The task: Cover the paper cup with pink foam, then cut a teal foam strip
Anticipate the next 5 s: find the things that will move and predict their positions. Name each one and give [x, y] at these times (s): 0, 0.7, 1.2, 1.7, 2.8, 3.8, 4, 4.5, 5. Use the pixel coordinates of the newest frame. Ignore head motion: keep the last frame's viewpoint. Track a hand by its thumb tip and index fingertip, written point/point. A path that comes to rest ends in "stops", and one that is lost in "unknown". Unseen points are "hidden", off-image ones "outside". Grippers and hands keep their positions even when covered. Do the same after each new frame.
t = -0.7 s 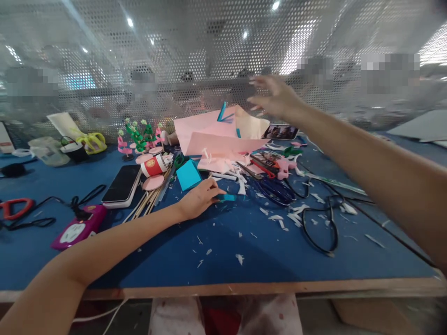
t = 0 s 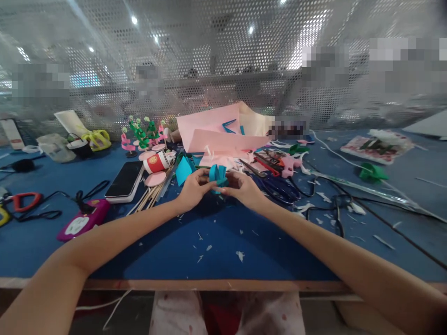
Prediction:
long teal foam strip: [218, 175] [220, 183] [219, 187] [218, 188] [213, 182] [214, 189] [220, 189] [246, 171] [234, 177]
shorter teal foam strip: hidden hidden hidden [231, 190] [251, 174] [247, 196] [246, 201] stops
left hand: [224, 183]/[217, 178] [225, 183]/[220, 191] [220, 177]/[217, 187] [220, 175]/[220, 187] [218, 176]/[216, 174] [223, 179]/[216, 186] [227, 185]/[220, 190] [230, 193]/[223, 197] [225, 190]/[225, 168]
right hand: [217, 190]/[218, 180] [221, 192]/[216, 188] [222, 188]/[213, 181] [228, 184]/[224, 174] [240, 169]/[235, 158] [229, 176]/[231, 184] [225, 183]/[227, 191] [264, 147]/[265, 157] [241, 160]/[239, 168]

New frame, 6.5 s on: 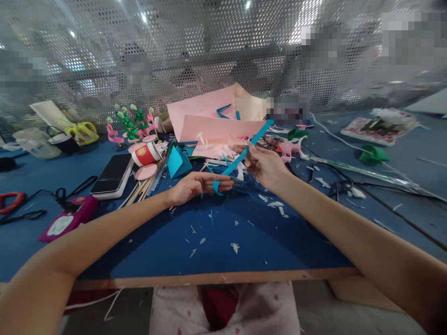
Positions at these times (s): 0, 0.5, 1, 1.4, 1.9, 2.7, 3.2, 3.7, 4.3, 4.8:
long teal foam strip: [235, 163] [230, 166] [217, 177] [218, 173] [220, 180] [216, 183] [212, 174] [215, 172] [218, 188] [220, 188]
left hand: [207, 195]/[232, 179] [220, 185]/[228, 183] [215, 176]/[217, 192] [212, 172]/[216, 185] [212, 173]/[216, 186] [223, 191]/[216, 197] [219, 179]/[210, 190] [217, 182]/[213, 191] [222, 192]/[211, 199] [221, 179]/[213, 179]
right hand: [246, 145]/[243, 149] [242, 147]/[239, 150] [228, 160]/[226, 161] [226, 157]/[224, 159] [225, 161]/[231, 163] [224, 185]/[212, 189] [218, 181]/[212, 178] [219, 179]/[223, 181] [216, 190]/[223, 198] [213, 177]/[224, 188]

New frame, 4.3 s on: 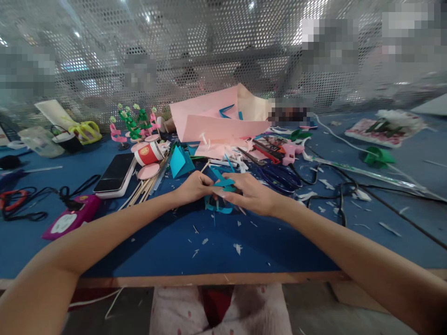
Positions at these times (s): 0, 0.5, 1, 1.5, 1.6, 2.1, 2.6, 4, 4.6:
long teal foam strip: [221, 188] [223, 189] [223, 200] [225, 199] [224, 190] [227, 181] [224, 177] [225, 171] [223, 168]
left hand: [225, 193]/[214, 199] [224, 180]/[216, 179] [220, 177]/[212, 189] [219, 172]/[210, 185] [212, 165]/[206, 179] [226, 188]/[213, 155] [227, 196]/[221, 170] [222, 186]/[220, 168] [216, 174]/[214, 164]
right hand: [219, 191]/[226, 199] [216, 178]/[227, 189] [215, 185]/[227, 197] [213, 185]/[220, 199] [216, 176]/[223, 194] [222, 166]/[229, 183] [222, 180]/[217, 185] [221, 175]/[233, 155] [223, 172]/[221, 165]

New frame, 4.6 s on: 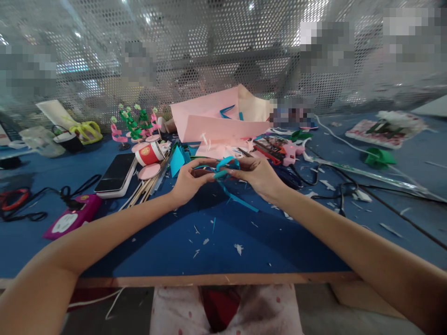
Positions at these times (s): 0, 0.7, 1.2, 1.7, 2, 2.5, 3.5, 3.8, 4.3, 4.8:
long teal foam strip: [224, 168] [226, 191] [220, 193] [209, 179] [216, 184] [209, 174] [207, 174] [208, 175] [191, 210] [236, 206]
left hand: [217, 174]/[215, 164] [224, 189]/[216, 182] [220, 182]/[218, 189] [205, 165]/[203, 171] [208, 170]/[206, 175] [204, 158]/[201, 168] [204, 156]/[202, 161] [203, 160]/[203, 164] [202, 162]/[201, 168] [220, 179]/[222, 156]
right hand: [224, 172]/[222, 165] [227, 185]/[217, 172] [228, 187]/[217, 172] [211, 185]/[220, 172] [208, 191]/[211, 188] [205, 189]/[206, 181] [220, 179]/[209, 187] [224, 178]/[210, 181] [207, 184]/[213, 182] [233, 153]/[233, 157]

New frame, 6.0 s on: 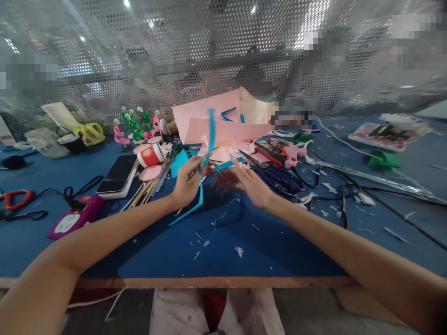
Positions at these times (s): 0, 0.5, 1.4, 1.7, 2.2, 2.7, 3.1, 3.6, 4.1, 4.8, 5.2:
long teal foam strip: [203, 181] [217, 198] [220, 169] [224, 171] [223, 172] [217, 166] [219, 164] [220, 168] [218, 171] stops
left hand: [207, 164]/[216, 159] [222, 188]/[238, 180] [210, 165]/[215, 175] [213, 167]/[216, 177] [214, 168]/[215, 175] [214, 169]/[213, 181] [216, 170]/[210, 183] [213, 169]/[209, 179] [210, 169]/[207, 179] [202, 163]/[202, 159] [218, 180]/[215, 168]
right hand: [231, 159]/[220, 180] [224, 164]/[218, 166] [229, 157]/[229, 158] [230, 159]/[229, 163] [229, 153]/[223, 154] [212, 174]/[218, 174] [217, 175]/[214, 170] [215, 169]/[215, 174] [214, 169]/[218, 176] [216, 167]/[221, 177] [213, 173]/[221, 183]

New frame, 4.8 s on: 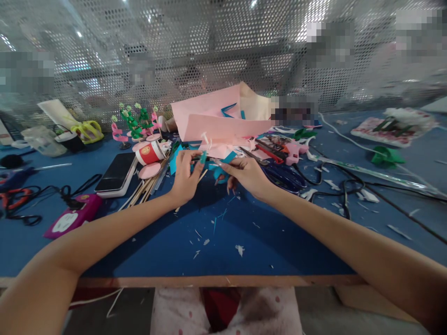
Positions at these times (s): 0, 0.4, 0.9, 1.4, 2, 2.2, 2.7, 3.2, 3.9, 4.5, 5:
long teal foam strip: [219, 169] [221, 170] [219, 167] [218, 169] [220, 169] [218, 166] [214, 169] [211, 161] [209, 162] [214, 165] [210, 164]
left hand: [202, 160]/[202, 156] [218, 178]/[215, 166] [212, 175]/[215, 173] [216, 179]/[216, 176] [218, 179]/[216, 177] [215, 175]/[213, 176] [212, 171]/[210, 174] [209, 165]/[206, 171] [208, 164]/[205, 167] [212, 168]/[207, 173] [214, 170]/[210, 174]
right hand: [215, 164]/[222, 174] [213, 171]/[221, 181] [216, 168]/[222, 181] [216, 173]/[221, 181] [219, 169]/[227, 174] [219, 168]/[229, 149] [221, 180]/[206, 163] [223, 176]/[217, 150] [218, 171]/[221, 172] [227, 167]/[220, 162] [224, 170]/[216, 169]

